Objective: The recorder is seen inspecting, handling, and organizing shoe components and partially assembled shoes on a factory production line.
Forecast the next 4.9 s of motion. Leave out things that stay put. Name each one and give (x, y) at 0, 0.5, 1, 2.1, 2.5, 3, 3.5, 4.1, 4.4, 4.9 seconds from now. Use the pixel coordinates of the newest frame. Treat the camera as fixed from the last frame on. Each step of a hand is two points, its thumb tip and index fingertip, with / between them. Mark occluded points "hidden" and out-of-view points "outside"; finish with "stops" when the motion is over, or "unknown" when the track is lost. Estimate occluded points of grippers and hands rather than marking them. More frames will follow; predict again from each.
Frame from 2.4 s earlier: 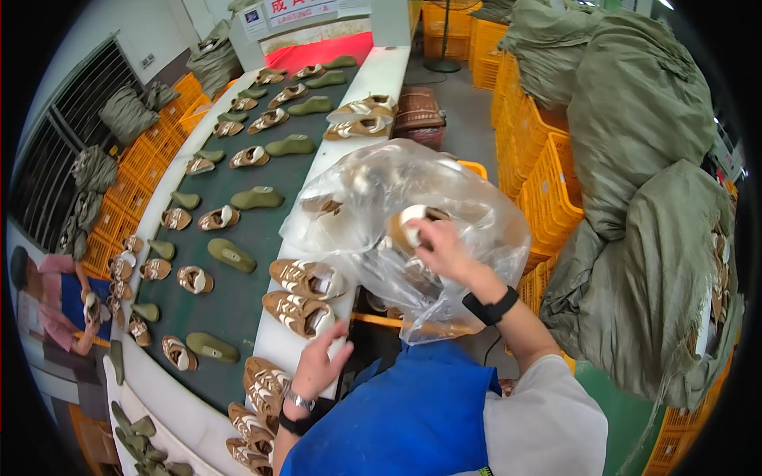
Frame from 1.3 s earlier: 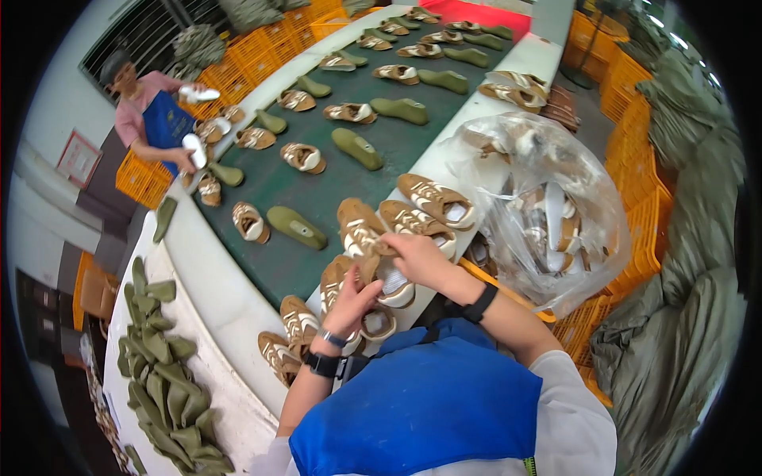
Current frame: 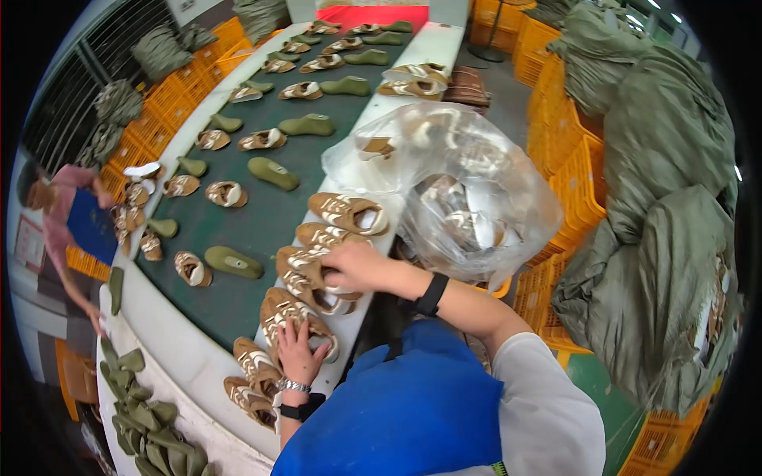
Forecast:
brown and white shoe upper: (482, 208) (474, 217) (434, 205) (341, 245) (285, 257) (296, 323) stops
brown and white shoe upper: hidden hidden hidden (359, 186) (335, 242) stops
brown and white shoe upper: hidden hidden hidden hidden (415, 197) (432, 198) (370, 227) (237, 326) (160, 320) (146, 324)
left hand: (325, 348)/(306, 323) (323, 348)/(306, 324) (323, 350)/(308, 327) (323, 359)/(307, 335) (297, 346)/(281, 326) (288, 349)/(278, 320) (295, 337)/(282, 314) (245, 345)/(251, 333) (161, 348)/(169, 344) (245, 315)/(244, 301)
right hand: (344, 270)/(345, 264) (483, 229)/(502, 217) (450, 208)/(459, 199) (377, 195)/(389, 181) (316, 283)/(307, 265) (451, 210)/(460, 204) (403, 233)/(404, 233) (337, 281)/(337, 285) (388, 249)/(387, 253) (517, 227)/(523, 206)

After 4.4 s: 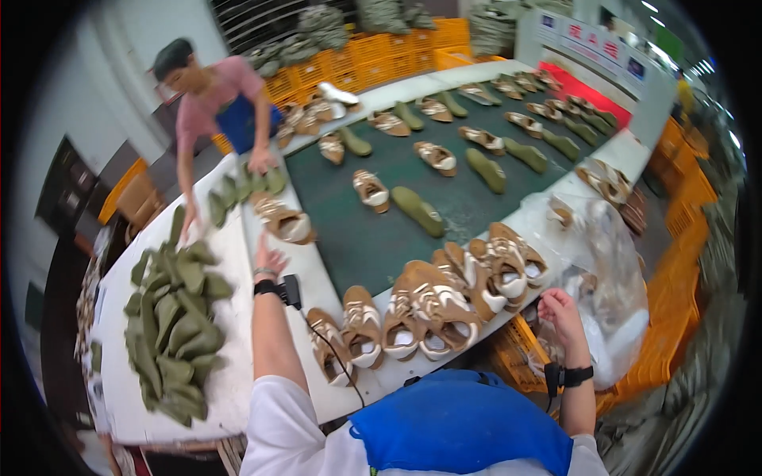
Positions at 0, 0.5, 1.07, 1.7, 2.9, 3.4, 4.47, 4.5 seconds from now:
brown and white shoe upper: (282, 218) (261, 210) stops
brown and white shoe upper: hidden (606, 300) (592, 298) (441, 229) (258, 232) stops
brown and white shoe upper: hidden hidden hidden hidden (428, 279) (306, 261) hidden hidden
left hand: (269, 239)/(277, 242) (412, 271)/(416, 260) (479, 310)/(489, 295) (414, 283)/(400, 255) (378, 281)/(379, 268) (296, 273)/(304, 262) (437, 300)/(440, 284) (441, 298)/(444, 283)
right hand: (548, 296)/(544, 299) (619, 340)/(632, 326) (594, 321)/(603, 314) (566, 285)/(561, 286) (428, 317)/(420, 292) (421, 306)/(412, 290) (591, 293)/(594, 294) (600, 285)/(602, 286)

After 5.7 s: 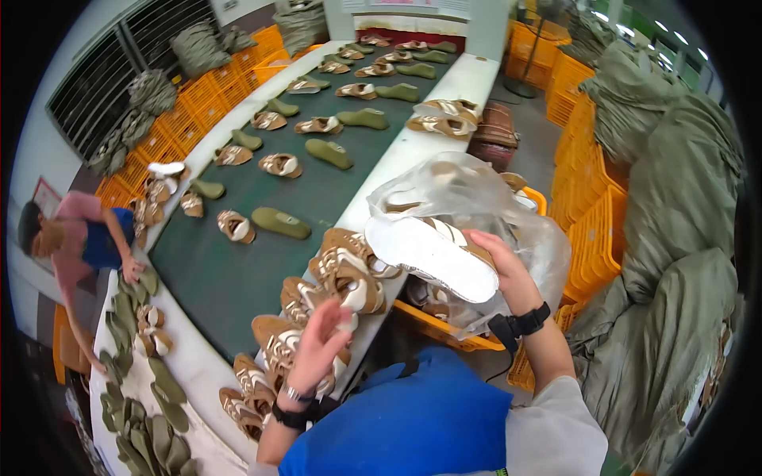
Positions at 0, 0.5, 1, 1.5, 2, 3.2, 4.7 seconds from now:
clear plastic bag: (476, 226) (476, 226) (476, 226) (470, 237) (475, 225) (460, 259) (523, 272)
brown and white shoe upper: (433, 256) (263, 331) (148, 364) (144, 346) (144, 346) (144, 346) hidden
brown and white shoe upper: hidden hidden hidden hidden (402, 209) (349, 346) (178, 399)
left hand: (347, 332)/(339, 301) (266, 346)/(270, 324) (146, 382)/(160, 365) (190, 377)/(195, 363) (279, 366)/(279, 351) (359, 342)/(360, 328) (160, 412)/(158, 395)
right hand: (468, 235)/(455, 237) (308, 362)/(293, 342) (318, 339)/(308, 325) (472, 268)/(474, 263) (419, 210)/(407, 197) (443, 217)/(432, 216) (503, 291)/(522, 279)

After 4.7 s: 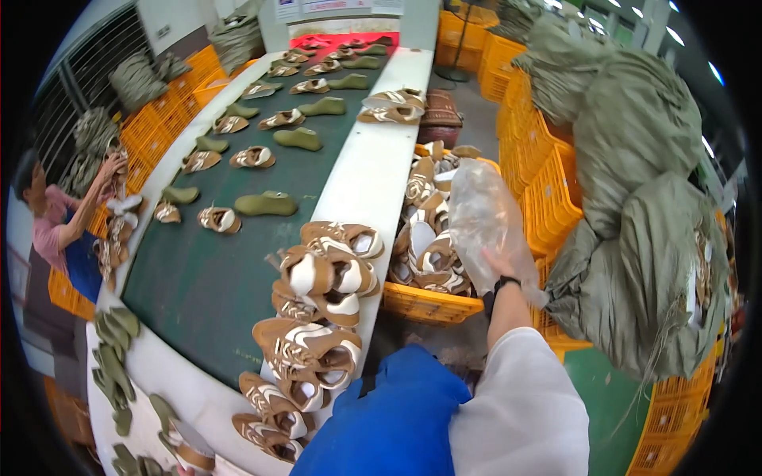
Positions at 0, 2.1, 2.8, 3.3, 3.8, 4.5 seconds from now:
clear plastic bag: (488, 226) (421, 158) (451, 142) (432, 198) (433, 196) (511, 162)
brown and white shoe upper: (188, 445) (170, 339) stops
brown and white shoe upper: hidden (415, 278) (426, 243) (322, 228) (291, 316) (303, 304)
left hand: (179, 458)/(170, 440) (196, 346)/(180, 322) (434, 255)/(424, 237) (333, 226)/(327, 225) (297, 313)/(281, 332) (431, 223)/(435, 213)
right hand: (474, 248)/(487, 235) outside (502, 25)/(499, 26) (476, 105)/(473, 106) (473, 102)/(469, 102) (545, 106)/(536, 106)

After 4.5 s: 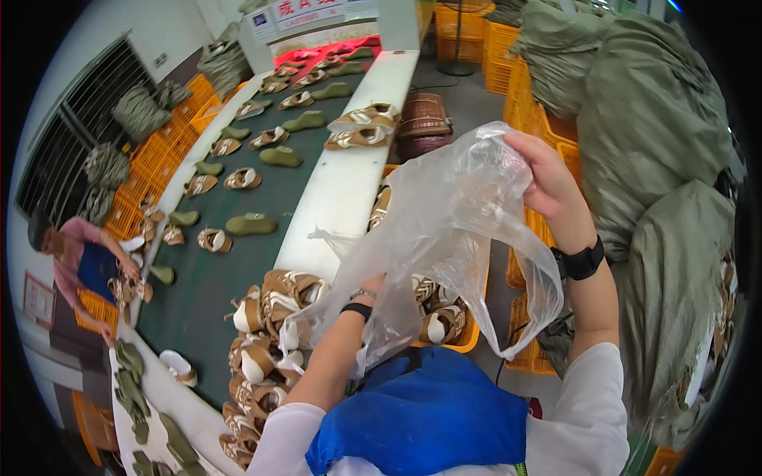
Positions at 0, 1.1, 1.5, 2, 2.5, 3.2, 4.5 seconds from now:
clear plastic bag: (441, 238) (414, 227) (422, 251) (417, 242) (426, 272) (424, 272) (415, 284)
brown and white shoe upper: hidden (400, 270) (390, 258) (389, 266) (323, 304) (291, 329) (187, 456)
left hand: (390, 278)/(396, 265) (395, 297)/(376, 274) (385, 315)/(367, 280) (382, 311)/(380, 294) (324, 336)/(312, 311) (296, 369)/(277, 340) (229, 471)/(200, 451)
right hand: (507, 133)/(490, 136) (401, 182)/(386, 152) (406, 199)/(403, 181) (397, 153)/(396, 151) (445, 237)/(446, 228) (414, 237)/(414, 232) (187, 439)/(172, 406)

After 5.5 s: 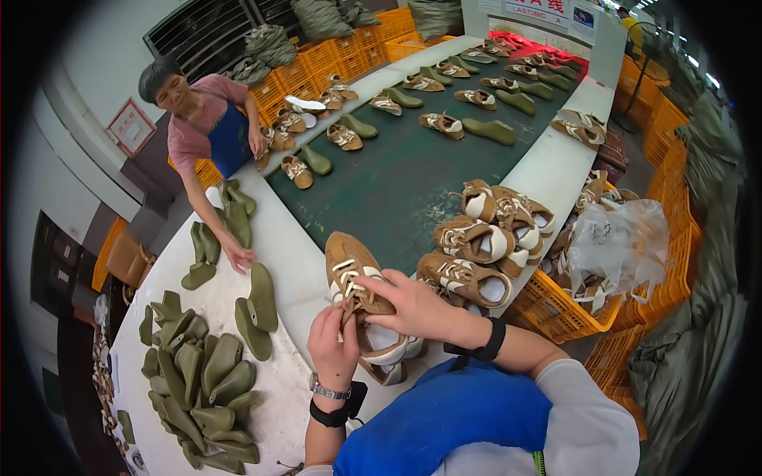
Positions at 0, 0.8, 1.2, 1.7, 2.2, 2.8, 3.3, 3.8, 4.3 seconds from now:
brown and white shoe upper: (363, 297) (385, 283) (381, 276) (358, 191) (398, 145) stops
brown and white shoe upper: (479, 200) (479, 200) (479, 200) (479, 200) (479, 200) (479, 200) (479, 200) (479, 200) (469, 181)
green shoe last: (252, 328) (252, 328) (252, 328) (252, 328) (253, 346) (367, 201) (360, 211) (381, 191) (387, 191)
left hand: (351, 319)/(343, 306) (369, 305)/(376, 282) (365, 313)/(374, 308) (312, 263)/(295, 240) (257, 352)/(238, 347) (349, 228)/(343, 201) (371, 282)/(372, 262) (374, 286)/(375, 268) (360, 304)/(358, 283)
right hand: (375, 320)/(361, 280) (405, 288)/(392, 279) (407, 261)/(407, 244) (400, 215)/(394, 206) (420, 171)/(412, 166) (382, 207)/(382, 202) (386, 235)/(383, 208) (391, 215)/(391, 195) (454, 220)/(455, 205)

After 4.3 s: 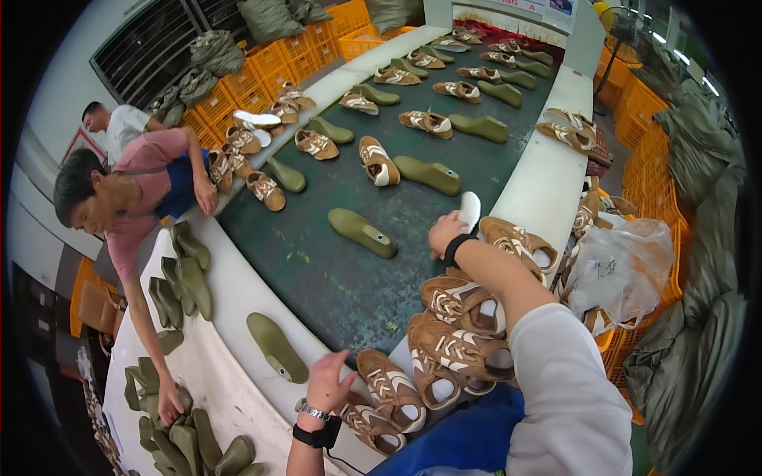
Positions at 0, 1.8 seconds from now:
brown and white shoe upper: (467, 214) (382, 466)
left hand: (355, 376)/(349, 353) (378, 431)/(361, 423)
right hand: (445, 253)/(445, 233) (409, 416)/(396, 419)

